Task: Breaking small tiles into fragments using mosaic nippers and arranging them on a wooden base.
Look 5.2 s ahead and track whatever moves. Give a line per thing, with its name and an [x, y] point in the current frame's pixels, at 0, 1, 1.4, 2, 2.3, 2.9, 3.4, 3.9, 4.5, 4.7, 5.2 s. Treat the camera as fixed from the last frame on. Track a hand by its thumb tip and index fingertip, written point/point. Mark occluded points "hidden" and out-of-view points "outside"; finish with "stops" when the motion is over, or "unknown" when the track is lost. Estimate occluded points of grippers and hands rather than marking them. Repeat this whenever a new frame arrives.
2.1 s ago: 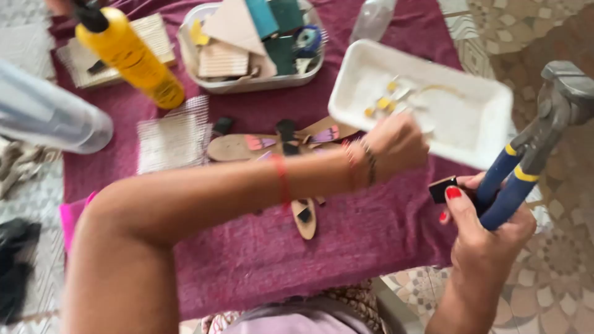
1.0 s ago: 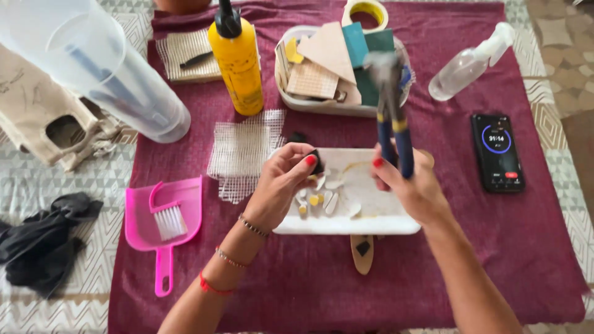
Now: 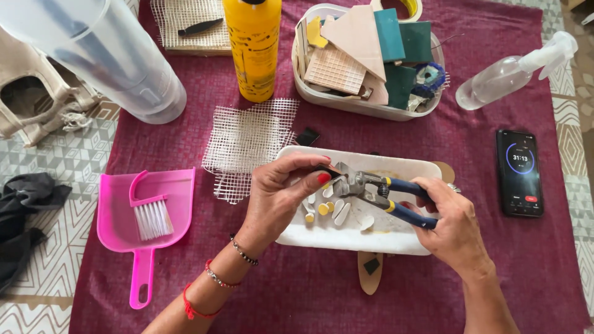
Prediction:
right hand: [415, 206]/[410, 184] [407, 210]/[413, 187] [406, 209]/[413, 189] [403, 210]/[412, 194] [404, 212]/[410, 197] [396, 205]/[413, 207] [404, 205]/[416, 200] [406, 205]/[417, 187] [404, 207]/[414, 192] [404, 210]/[411, 196] [409, 217]/[409, 199]

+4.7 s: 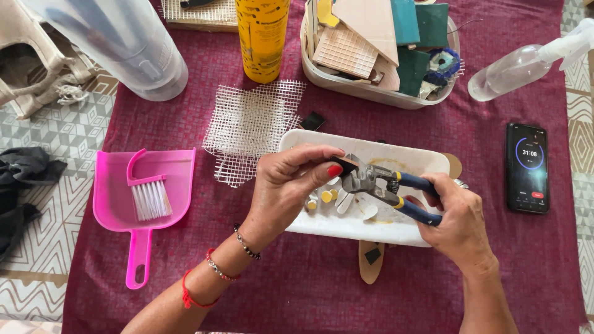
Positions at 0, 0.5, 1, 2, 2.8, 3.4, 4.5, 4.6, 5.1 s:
small black tile piece: [345, 166] [343, 165] [336, 156] [342, 159] [345, 164] [341, 164] [348, 166] stops
left hand: [338, 170]/[340, 157] [338, 170]/[342, 158] [333, 157]/[336, 148] [337, 164]/[341, 144] [340, 168]/[343, 153] [340, 168]/[343, 151] [342, 169]/[343, 160] stops
right hand: [410, 202]/[418, 187] [415, 209]/[416, 190] [413, 198]/[428, 194] [418, 199]/[423, 177] [417, 199]/[424, 179] [406, 203]/[422, 199] [418, 205]/[424, 176] [417, 206]/[424, 176] [416, 208]/[419, 186]

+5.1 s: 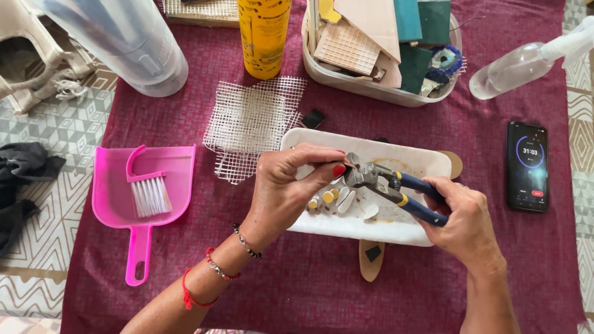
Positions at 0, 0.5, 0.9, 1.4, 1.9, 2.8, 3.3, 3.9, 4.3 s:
blue-handled tile nippers: [393, 186] [392, 186] [391, 185] [391, 186] [413, 176] [425, 164] [411, 173] [399, 182] [395, 183]
small black tile piece: [348, 165] [348, 165] [347, 164] [344, 165] [335, 160] [333, 147] [328, 158] [336, 163] [341, 166]
left hand: [342, 168]/[343, 158] [342, 168]/[342, 159] [341, 167]/[341, 158] [341, 166]/[339, 157] [331, 154]/[336, 142] [321, 146]/[331, 134] [335, 162]/[333, 145] [337, 165]/[345, 158] [342, 169]/[349, 161]
right hand: [416, 206]/[420, 184] [414, 203]/[419, 189] [421, 199]/[419, 187] [404, 197]/[422, 200] [420, 198]/[440, 197] [429, 190]/[441, 181] [419, 199]/[434, 181] [420, 205]/[429, 185] [415, 206]/[428, 185]

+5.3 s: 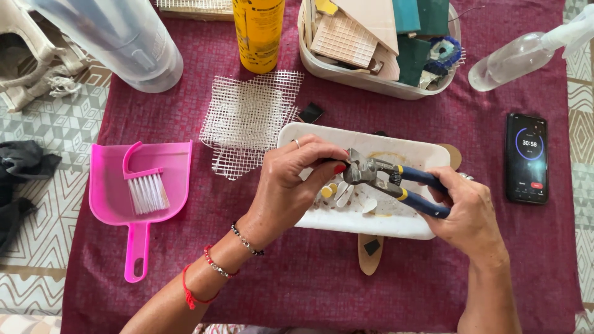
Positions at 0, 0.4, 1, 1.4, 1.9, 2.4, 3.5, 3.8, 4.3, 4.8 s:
small black tile piece: [341, 164] [340, 164] [341, 164] [341, 159] [340, 160] [339, 161] [334, 155] [333, 153] [339, 157] [340, 160]
left hand: [342, 165]/[346, 158] [342, 165]/[346, 158] [341, 165]/[346, 158] [336, 165]/[340, 148] [341, 165]/[340, 150] [340, 164]/[339, 151] [335, 157]/[333, 143] [334, 156]/[330, 143] [338, 161]/[337, 145] [340, 164]/[339, 149]

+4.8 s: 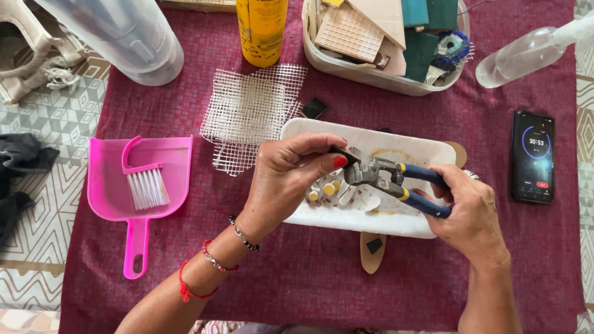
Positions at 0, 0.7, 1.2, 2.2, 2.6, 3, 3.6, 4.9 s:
blue-handled tile nippers: [394, 178] [393, 178] [394, 181] [397, 178] [431, 151] [454, 146] [439, 151] [411, 162]
small black tile piece: [344, 157] [342, 156] [344, 158] [343, 150] [337, 133] [342, 139] [339, 140] [332, 142]
left hand: [344, 161]/[343, 145] [342, 159]/[340, 145] [343, 162]/[343, 146] [344, 151]/[343, 134] [310, 127]/[332, 119] [323, 139]/[328, 126] [319, 133]/[327, 124] [336, 150]/[331, 136]
right hand: [423, 191]/[427, 174] [415, 195]/[425, 176] [425, 191]/[427, 180] [414, 188]/[432, 190] [430, 175]/[445, 172] [443, 170]/[455, 167] [435, 176]/[447, 161] [417, 189]/[436, 172]

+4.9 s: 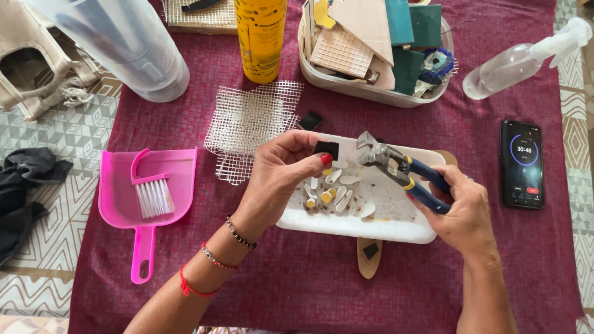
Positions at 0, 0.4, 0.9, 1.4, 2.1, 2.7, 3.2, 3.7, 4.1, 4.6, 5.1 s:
blue-handled tile nippers: [403, 170] [395, 174] [395, 174] [393, 193] [392, 191] [391, 189] [391, 190] [392, 186] [394, 187] [391, 191] [395, 182]
small black tile piece: [326, 151] [325, 151] [332, 157] [338, 169] [342, 168] [342, 168] [342, 169] [335, 163] [341, 161] [342, 168] [336, 161]
left hand: [329, 159]/[325, 146] [328, 152]/[327, 151] [330, 158]/[334, 146] [333, 166]/[331, 161] [338, 170]/[338, 156] [340, 171]/[337, 157] [338, 171]/[336, 158] [332, 161]/[326, 154] [336, 170]/[338, 149] [337, 174]/[338, 155] [333, 164]/[326, 154]
right hand: [409, 195]/[427, 179] [404, 194]/[423, 180] [406, 198]/[422, 179] [402, 214]/[400, 183] [401, 215]/[405, 180] [401, 213]/[405, 176] [403, 213]/[410, 181] [405, 213]/[413, 178] [406, 212]/[415, 176] [405, 212]/[411, 180] [410, 209]/[420, 175]

